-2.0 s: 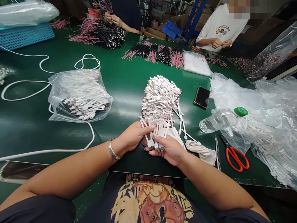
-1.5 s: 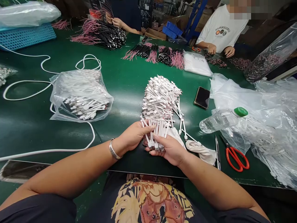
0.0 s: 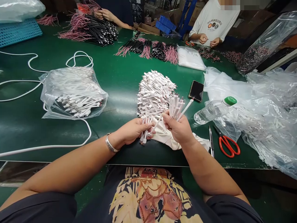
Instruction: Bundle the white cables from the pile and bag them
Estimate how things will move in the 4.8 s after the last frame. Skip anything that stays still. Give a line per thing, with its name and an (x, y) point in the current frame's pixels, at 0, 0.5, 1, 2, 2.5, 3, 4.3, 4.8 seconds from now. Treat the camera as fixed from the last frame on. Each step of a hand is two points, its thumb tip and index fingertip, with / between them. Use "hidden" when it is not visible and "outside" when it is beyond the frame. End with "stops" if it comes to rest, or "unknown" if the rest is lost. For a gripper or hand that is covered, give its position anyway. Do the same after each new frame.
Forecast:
bundle of short white cables: (174, 111) (169, 113) (199, 102) (161, 127) (167, 133) stops
short white cable: hidden hidden (173, 117) (122, 135) (124, 135) (125, 143) (124, 141) (127, 140)
short white cable: hidden hidden hidden (125, 134) (127, 134) (127, 143) (127, 141) (129, 141)
left hand: (156, 124)/(156, 129) (161, 131)/(159, 137) (160, 124)/(160, 108) (131, 143)/(136, 137) (131, 143)/(136, 138) (129, 154)/(131, 149) (131, 149)/(126, 148) (133, 148)/(127, 148)
right hand: (163, 115)/(164, 120) (160, 115)/(158, 119) (181, 106)/(178, 107) (162, 129)/(168, 132) (136, 142)/(138, 131) (121, 137)/(123, 137) (120, 142)/(121, 139) (122, 138)/(123, 135)

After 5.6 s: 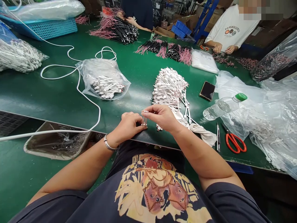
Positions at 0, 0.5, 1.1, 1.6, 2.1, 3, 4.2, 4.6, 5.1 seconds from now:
short white cable: (143, 119) (144, 118) (144, 120) (143, 119) (144, 118) (146, 121) (147, 122) stops
short white cable: (146, 120) (146, 119) (146, 120) (145, 120) (146, 119) (148, 122) (149, 123) stops
left hand: (147, 127)/(142, 127) (147, 126)/(144, 127) (147, 126)/(144, 126) (147, 125)/(143, 128) (147, 126)/(143, 128) (149, 132)/(142, 135) (151, 134)/(145, 138) (152, 134)/(145, 138) (153, 136)/(147, 140)
right hand: (143, 114)/(142, 114) (144, 114)/(143, 114) (143, 115)/(143, 115) (143, 115)/(143, 115) (143, 114)/(143, 113) (145, 111)/(148, 111) (145, 112)/(147, 113) (145, 112)/(148, 113) (145, 112)/(150, 114)

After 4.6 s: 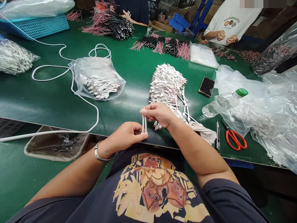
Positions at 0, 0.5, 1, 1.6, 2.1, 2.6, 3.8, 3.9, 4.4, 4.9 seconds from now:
short white cable: (143, 123) (144, 125) (144, 125) (145, 129) (147, 130) (159, 130) (164, 120) (164, 119) (141, 114) (143, 114)
short white cable: (146, 123) (147, 125) (147, 125) (148, 127) (151, 130) (161, 132) (168, 121) (168, 120) (173, 120) (175, 122)
left hand: (148, 135)/(141, 139) (150, 138)/(143, 141) (149, 138)/(143, 141) (143, 121)/(145, 120) (147, 124)/(146, 107) (154, 142)/(160, 129) (164, 131)/(165, 138) (163, 129)/(165, 137) (152, 118)/(156, 117) (154, 119)/(157, 116)
right hand: (140, 112)/(143, 113) (140, 113)/(146, 115) (141, 115)/(144, 114) (155, 149)/(145, 147) (156, 156)/(148, 152) (168, 127)/(168, 123) (165, 123)/(165, 113) (164, 123)/(164, 116) (170, 118)/(171, 120) (168, 119)/(170, 120)

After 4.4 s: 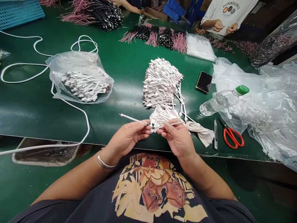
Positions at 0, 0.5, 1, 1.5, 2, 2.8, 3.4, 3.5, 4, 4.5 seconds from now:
short white cable: (134, 120) (136, 119) (133, 122) (133, 129) (130, 135) (129, 140) (143, 115) (148, 119) (153, 117) (158, 117)
short white cable: (169, 125) (171, 127) (175, 133) (178, 143) (179, 154) (180, 158) (170, 127) (169, 127) (159, 117) (163, 117)
left hand: (146, 124)/(151, 122) (148, 125)/(151, 121) (150, 128)/(151, 125) (152, 135)/(153, 132) (151, 142)/(152, 140) (152, 146)/(155, 146) (150, 127)/(154, 126) (153, 129)/(156, 131) (158, 132)/(155, 138) (162, 132)/(160, 133)
right hand: (165, 123)/(167, 125) (164, 124)/(166, 124) (163, 132)/(169, 130) (162, 138)/(168, 136) (162, 146)/(170, 146) (162, 149)/(170, 150) (157, 131)/(159, 127) (157, 134)/(157, 126) (154, 117)/(155, 120) (156, 118)/(159, 120)

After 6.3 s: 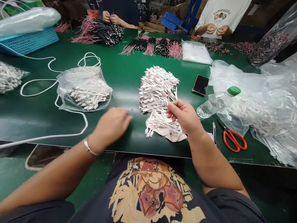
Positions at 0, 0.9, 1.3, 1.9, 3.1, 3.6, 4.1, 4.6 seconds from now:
bundle of short white cables: (162, 122) (159, 118) (162, 118) (182, 103) (136, 120) (141, 114) (144, 113) (144, 115)
left hand: (131, 117)/(126, 117) (154, 128)/(151, 121) (155, 129)/(151, 125) (154, 127)/(152, 124) (145, 115)/(154, 115) (146, 112)/(150, 99) (146, 110)/(152, 105) (146, 111)/(154, 106)
right hand: (168, 104)/(169, 110) (167, 124)/(165, 122) (169, 122)/(167, 121) (178, 106)/(179, 110) (130, 122)/(129, 128) (135, 123)/(134, 126) (141, 117)/(136, 122) (140, 121)/(138, 127)

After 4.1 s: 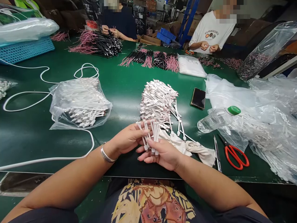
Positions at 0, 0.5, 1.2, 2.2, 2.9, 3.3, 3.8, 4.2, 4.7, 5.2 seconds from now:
bundle of short white cables: (150, 136) (150, 138) (139, 129) (139, 129) (141, 129) (140, 129) (141, 130) (144, 134) (141, 131) (140, 129)
left hand: (152, 131)/(157, 124) (152, 133)/(159, 126) (143, 122)/(146, 118) (142, 122)/(146, 117) (142, 121)/(147, 116) (142, 121)/(147, 116) (142, 121)/(147, 117) (148, 126)/(153, 122) (143, 122)/(148, 117) (142, 121)/(147, 116)
right hand: (146, 138)/(140, 143) (145, 144)/(143, 149) (145, 151)/(147, 135) (153, 132)/(150, 138) (152, 133)/(153, 139) (152, 134)/(152, 140) (152, 134)/(151, 135) (152, 131)/(151, 130) (158, 129)/(151, 135) (149, 138)/(151, 144)

